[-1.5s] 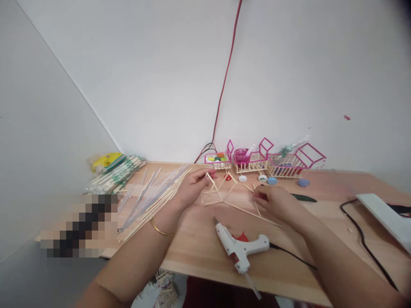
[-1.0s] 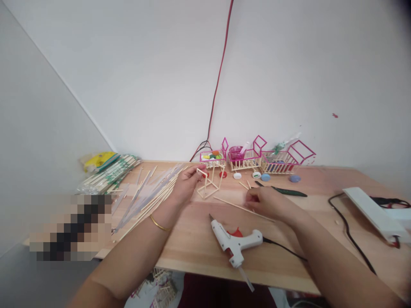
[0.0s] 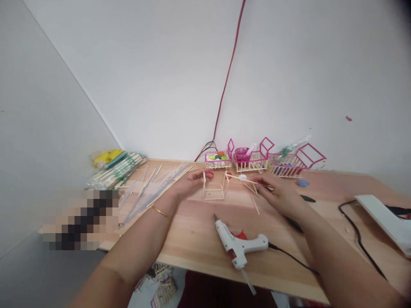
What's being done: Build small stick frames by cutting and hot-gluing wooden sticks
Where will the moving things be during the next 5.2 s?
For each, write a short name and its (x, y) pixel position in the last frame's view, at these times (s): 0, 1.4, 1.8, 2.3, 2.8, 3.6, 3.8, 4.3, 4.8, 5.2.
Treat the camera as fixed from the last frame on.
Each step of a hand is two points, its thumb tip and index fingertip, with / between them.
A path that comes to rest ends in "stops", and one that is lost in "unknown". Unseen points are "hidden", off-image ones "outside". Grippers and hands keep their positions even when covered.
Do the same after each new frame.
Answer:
thin wooden stick: (244, 181) (218, 201) (218, 201) (218, 200) (217, 201) (223, 200) (224, 199) (238, 196) (250, 185) (247, 179)
left hand: (208, 180)/(212, 170) (200, 204)/(201, 202) (200, 202)/(201, 201) (200, 201)/(201, 201) (199, 200)/(201, 201) (194, 179)/(189, 181) (209, 173)/(208, 171) (234, 198)/(232, 200) (230, 193)/(232, 195) (227, 190)/(230, 192)
right hand: (257, 184)/(251, 182) (232, 201)/(229, 203) (232, 200)/(228, 203) (232, 201)/(229, 203) (229, 200)/(227, 203) (239, 200)/(238, 202) (241, 200)/(239, 202) (244, 197)/(242, 198) (276, 184)/(274, 181) (280, 210)/(285, 182)

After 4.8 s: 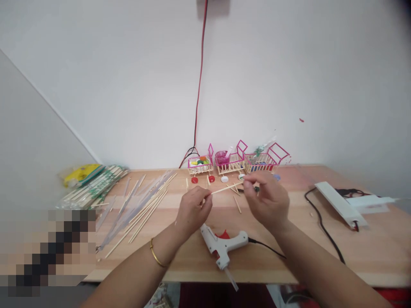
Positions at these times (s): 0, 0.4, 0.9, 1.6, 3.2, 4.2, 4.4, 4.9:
thin wooden stick: (227, 187) (224, 182) (222, 177) (229, 185) (221, 205) (205, 178) (203, 184) (200, 202)
dark green cutting pliers: (260, 194) (260, 194) (263, 197) (234, 209) (264, 206) (264, 200) stops
left hand: (211, 197)/(213, 199) (208, 195)/(211, 196) (211, 194)/(211, 198) (217, 203)/(217, 206) (223, 209)/(226, 210) (181, 183)/(186, 182) (194, 194)/(196, 185) (203, 203)/(206, 210)
right hand: (247, 184)/(245, 181) (257, 206)/(259, 181) (271, 207)/(270, 195) (247, 230)/(230, 197) (267, 213)/(265, 195) (218, 178)/(217, 178) (229, 174)/(229, 174) (237, 182)/(236, 185)

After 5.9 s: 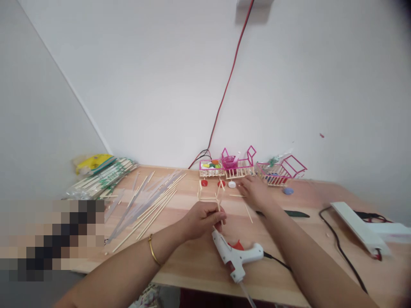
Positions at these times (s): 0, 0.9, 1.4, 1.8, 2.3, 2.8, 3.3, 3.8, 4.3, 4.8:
thin wooden stick: (220, 212) (226, 206) (223, 203) (221, 203) (222, 204) (221, 205) (222, 204) (228, 214) (227, 210) (228, 208)
cut wooden stick piece: hidden (233, 197) (233, 200) (235, 206) (235, 206) (232, 207) (237, 201) (239, 199) (240, 199) (236, 202)
left hand: (226, 214)/(225, 224) (228, 215)/(224, 222) (228, 216)/(229, 219) (224, 214)/(226, 214) (223, 214)/(225, 212) (221, 213)/(224, 212) (223, 211)/(226, 213) (227, 220)/(225, 223) (228, 216)/(227, 221) (229, 214)/(231, 215)
right hand: (242, 184)/(241, 185) (237, 192)/(239, 190) (229, 208)/(230, 214) (232, 216)/(230, 219) (231, 214)/(231, 219) (229, 216)/(230, 221) (230, 209)/(230, 214) (232, 207)/(232, 213) (229, 209)/(229, 215) (229, 207)/(229, 213)

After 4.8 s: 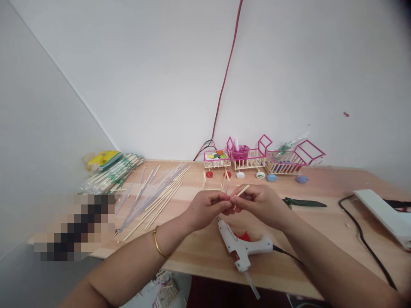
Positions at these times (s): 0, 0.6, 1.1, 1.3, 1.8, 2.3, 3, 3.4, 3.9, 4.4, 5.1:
thin wooden stick: (232, 199) (226, 196) (224, 196) (223, 195) (221, 196) (221, 198) hidden hidden hidden hidden (227, 200)
cut wooden stick piece: (241, 192) (234, 190) (234, 192) (232, 192) (232, 193) (234, 199) hidden hidden hidden hidden hidden
dark green cutting pliers: (299, 203) (299, 203) (291, 209) (301, 204) (248, 210) (250, 214) (252, 221) (251, 221) (244, 219) (248, 219) (280, 209)
left hand: (233, 205)/(235, 206) (229, 200)/(227, 206) (224, 200)/(225, 206) (222, 199)/(225, 201) (219, 201)/(223, 201) (221, 204)/(227, 201) (234, 216)/(234, 220) (234, 217)/(234, 221) (230, 210)/(229, 218) (231, 213)/(232, 215) (228, 204)/(229, 209)
right hand: (232, 198)/(233, 204) (250, 178)/(247, 173) (304, 224)/(294, 203) (301, 216)/(295, 202) (257, 230)/(247, 198) unknown

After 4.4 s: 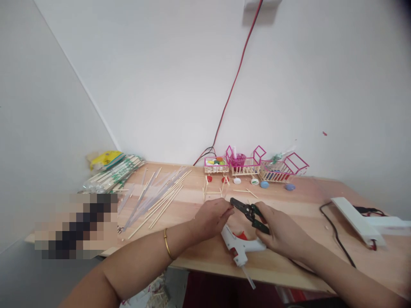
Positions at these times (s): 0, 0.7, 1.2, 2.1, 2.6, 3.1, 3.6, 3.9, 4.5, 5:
small wooden stick frame: (216, 188) (216, 188) (216, 188) (216, 188) (216, 188) (216, 188) (216, 190) (224, 196) stops
thin wooden stick: hidden (228, 201) (229, 199) (231, 200) (228, 199) (228, 202) (231, 200) (233, 187) (228, 190) (227, 189)
cut wooden stick piece: hidden hidden hidden (230, 202) (228, 200) (228, 203) (233, 210) stops
dark green cutting pliers: (251, 214) (289, 201) stops
left hand: (233, 211)/(233, 214) (230, 204)/(230, 209) (227, 202)/(226, 205) (224, 201)/(221, 205) (222, 197)/(216, 206) (216, 189)/(206, 177) (214, 195)/(212, 181) (222, 201)/(218, 186) (223, 201)/(217, 182) (220, 192)/(219, 189)
right hand: (260, 224)/(257, 218) (257, 198)/(254, 187) (233, 199)/(232, 199) (236, 201)/(245, 209) (235, 199)/(234, 203) (237, 200)/(239, 204) (240, 198)/(240, 201) (244, 189)/(242, 191) (240, 190)/(236, 192) (239, 191)/(236, 190)

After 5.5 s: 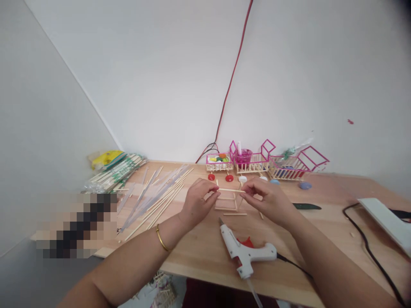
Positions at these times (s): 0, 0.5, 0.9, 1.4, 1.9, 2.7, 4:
thin wooden stick: (231, 191) (228, 189) (228, 189) (227, 189) (227, 187) (229, 188) (224, 182)
right hand: (243, 193)/(244, 195) (241, 191)/(241, 192) (241, 192)/(241, 192) (240, 191)/(240, 191) (240, 191)/(240, 192) (241, 190)/(242, 193) (234, 179)/(228, 174)

